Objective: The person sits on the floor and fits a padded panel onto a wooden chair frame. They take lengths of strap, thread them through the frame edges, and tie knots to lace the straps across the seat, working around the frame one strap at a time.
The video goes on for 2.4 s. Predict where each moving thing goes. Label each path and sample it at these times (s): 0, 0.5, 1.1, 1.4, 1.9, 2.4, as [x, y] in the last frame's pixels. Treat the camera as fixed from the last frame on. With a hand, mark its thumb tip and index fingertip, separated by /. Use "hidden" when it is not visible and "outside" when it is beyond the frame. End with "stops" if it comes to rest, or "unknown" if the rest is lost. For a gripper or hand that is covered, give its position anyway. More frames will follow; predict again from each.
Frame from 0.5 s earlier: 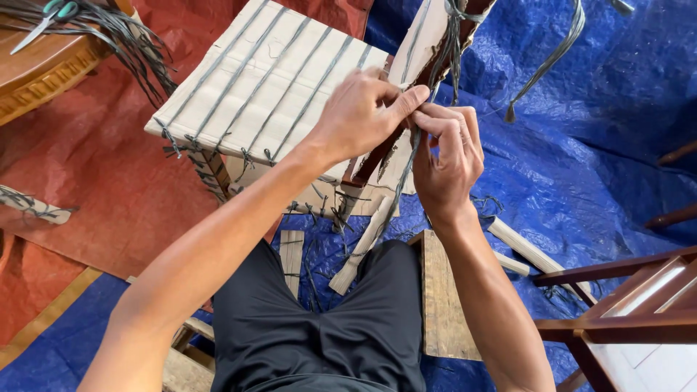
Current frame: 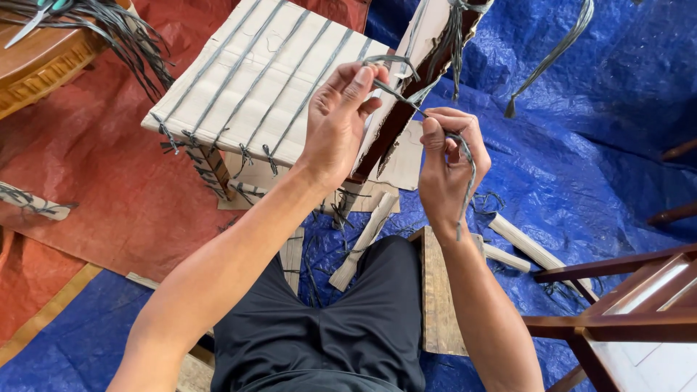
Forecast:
grey plastic tying strap: [419, 110] [418, 82] [417, 80] [416, 95] [416, 93] [423, 93]
left hand: [365, 75]/[373, 75] [352, 78]/[365, 94] [404, 72]/[397, 70] [409, 72]/[406, 71] [408, 78]/[402, 71] [410, 90]/[402, 82]
right hand: [430, 117]/[431, 122] [436, 141]/[425, 158] [448, 103]/[443, 114] [412, 113]/[397, 116] [415, 98]/[410, 107] [423, 97]/[427, 92]

